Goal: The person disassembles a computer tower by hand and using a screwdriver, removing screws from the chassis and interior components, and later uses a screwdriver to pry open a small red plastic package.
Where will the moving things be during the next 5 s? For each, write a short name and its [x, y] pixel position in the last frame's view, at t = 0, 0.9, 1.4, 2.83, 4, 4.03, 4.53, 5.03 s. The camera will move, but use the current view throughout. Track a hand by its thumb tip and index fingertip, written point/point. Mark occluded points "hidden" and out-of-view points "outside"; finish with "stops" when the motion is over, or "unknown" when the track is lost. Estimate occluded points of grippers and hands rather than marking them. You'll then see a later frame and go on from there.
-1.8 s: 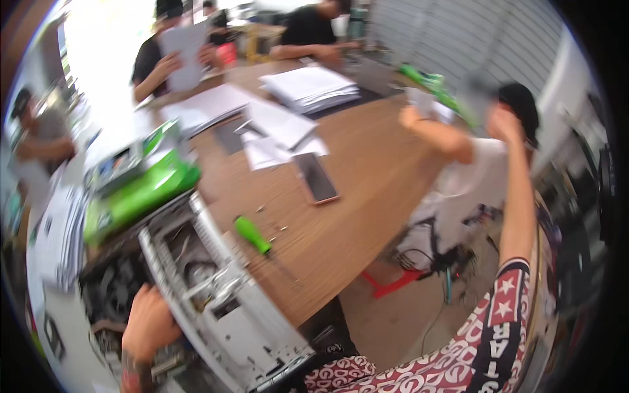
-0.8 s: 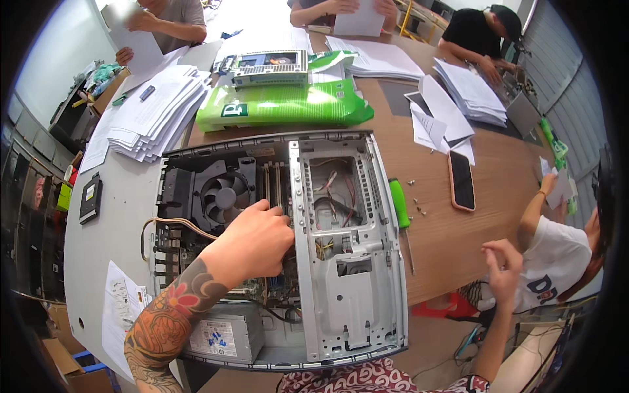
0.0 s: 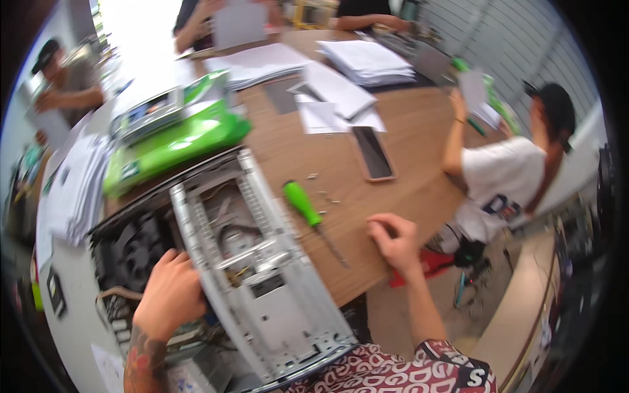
right hand: [373, 225]/[372, 222] [380, 232]/[380, 229] [414, 240]/[414, 236] [425, 157]/[424, 151] [425, 167]/[423, 165] [425, 167]/[422, 166] [429, 166]/[427, 164] [462, 135]/[460, 136]

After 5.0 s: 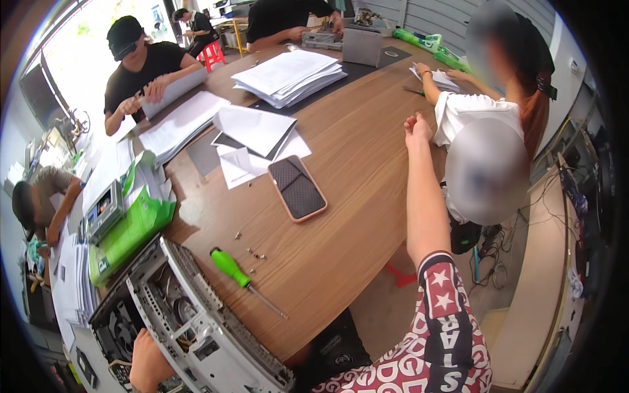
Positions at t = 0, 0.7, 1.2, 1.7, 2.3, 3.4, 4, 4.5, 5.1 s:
left hand: [183, 360]/[179, 339] [171, 352]/[171, 336] [173, 357]/[175, 344] [169, 355]/[169, 347] [166, 359]/[168, 351] [177, 347]/[176, 342] [187, 337]/[182, 336] [188, 339]/[185, 338] [180, 349]/[176, 339]
right hand: [413, 113]/[411, 115] [502, 193]/[498, 193] [338, 195]/[334, 205] [217, 199]/[226, 203] [219, 211]/[231, 214] [210, 230]/[220, 229] [216, 217]/[227, 219] stops

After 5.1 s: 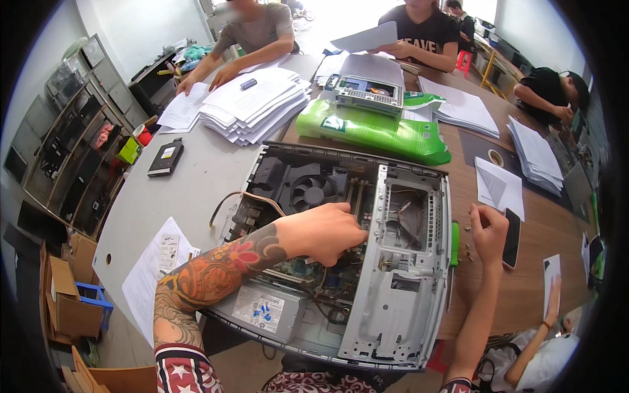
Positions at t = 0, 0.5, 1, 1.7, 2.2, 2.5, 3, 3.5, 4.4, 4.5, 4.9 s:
green-handled screwdriver: [454, 256] [454, 256] [454, 256] [454, 256] [454, 256] [454, 256] [461, 256] [498, 226] [461, 234] [453, 235] [484, 232]
left hand: [333, 254]/[342, 244] [332, 251]/[343, 244] [325, 250]/[341, 241] [329, 251]/[340, 243] [332, 252]/[339, 246] [341, 254]/[345, 245] [342, 255]/[345, 245] [340, 252]/[347, 243] [344, 251]/[346, 244] [344, 250]/[347, 243] [359, 262]/[390, 252]
right hand: [474, 207]/[474, 214] [475, 205]/[475, 213] [475, 205]/[475, 213] [472, 206]/[473, 214] [472, 206]/[473, 214] [450, 225]/[462, 234] [458, 232]/[465, 232] [525, 206]/[509, 200] [485, 222]/[477, 211] [472, 220]/[469, 211] [516, 218]/[503, 207]

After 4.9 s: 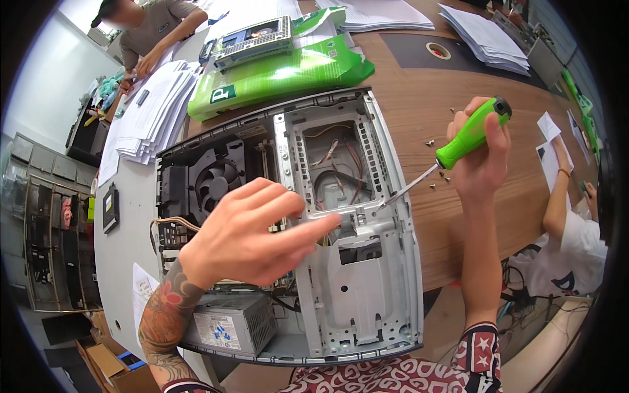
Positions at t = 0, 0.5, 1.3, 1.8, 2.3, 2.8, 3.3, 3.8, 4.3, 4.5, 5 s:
green-handled screwdriver: [450, 153] [428, 161] [408, 153] [359, 191] [359, 195] [348, 161] [322, 123] [324, 126] [317, 126] [327, 133] [333, 135]
left hand: [294, 245]/[325, 222] [323, 272]/[350, 248] [315, 257]/[349, 244] [318, 255]/[348, 240] [291, 198]/[328, 169] [340, 122]/[325, 82] [300, 80]/[284, 58] [304, 82]/[284, 55] [304, 78]/[287, 57] [320, 88]/[303, 61] [337, 100]/[315, 63]
right hand: [494, 118]/[468, 106] [466, 121]/[447, 112] [423, 120]/[413, 107] [377, 166]/[368, 134] [372, 175]/[354, 139] [406, 118]/[389, 112] [395, 132]/[384, 125] [399, 133]/[389, 121] [403, 131]/[391, 121] [402, 132]/[390, 122] [395, 139]/[390, 123]

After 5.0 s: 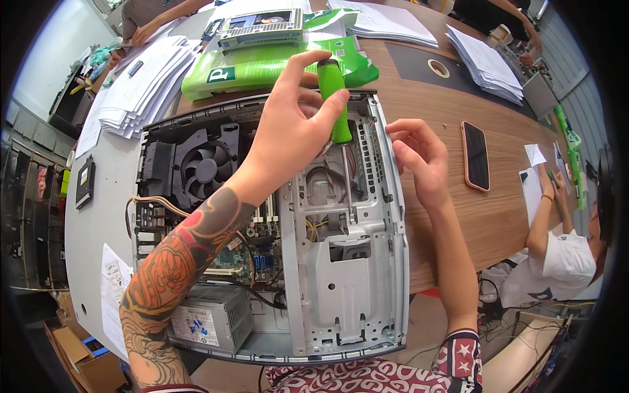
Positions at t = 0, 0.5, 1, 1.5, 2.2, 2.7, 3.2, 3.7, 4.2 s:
green-handled screwdriver: [341, 131] [348, 131] [350, 130] [367, 131] [365, 133] [369, 121] [391, 150] [478, 130] [471, 135]
left hand: [346, 98]/[329, 59] [353, 110]/[342, 60] [346, 113]/[337, 58] [348, 127]/[357, 98] [363, 169]/[381, 137] [363, 147]/[368, 117] [361, 171]/[389, 114] [351, 150]/[365, 146] [343, 156]/[362, 147]
right hand: [394, 144]/[390, 129] [394, 145]/[389, 130] [393, 147]/[389, 131] [388, 152]/[383, 133] [389, 151]/[385, 134] [388, 151]/[383, 135] [398, 153]/[392, 137] [500, 123]/[487, 119] [489, 120]/[480, 119]

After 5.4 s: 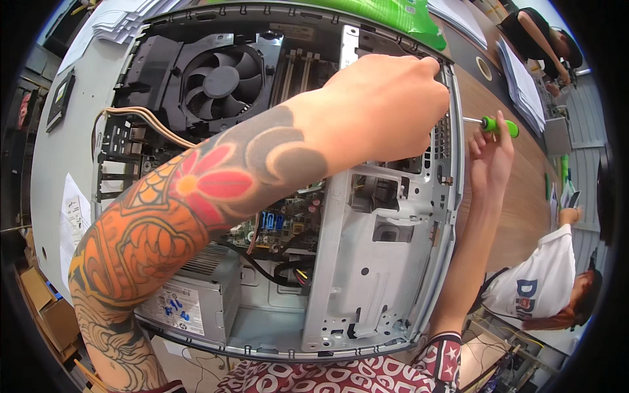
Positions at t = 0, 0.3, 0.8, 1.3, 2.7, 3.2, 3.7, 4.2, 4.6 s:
green-handled screwdriver: [487, 124] [487, 125] [486, 126] [493, 127] [478, 119] [486, 122] [484, 124] [529, 150] [508, 34]
left hand: [405, 112]/[409, 110] [402, 112]/[408, 110] [401, 111]/[409, 107] [395, 101]/[413, 103] [397, 108]/[428, 109] [400, 113]/[427, 111] [415, 134]/[414, 125] [418, 133]/[419, 123] [353, 130]/[379, 119]
right hand: [502, 117]/[494, 124] [502, 121]/[496, 125] [503, 124]/[491, 124] [504, 122]/[495, 127] [489, 113]/[476, 121] [500, 115]/[485, 123] [493, 126]/[489, 113] [536, 142]/[525, 151] [526, 27]/[513, 27]

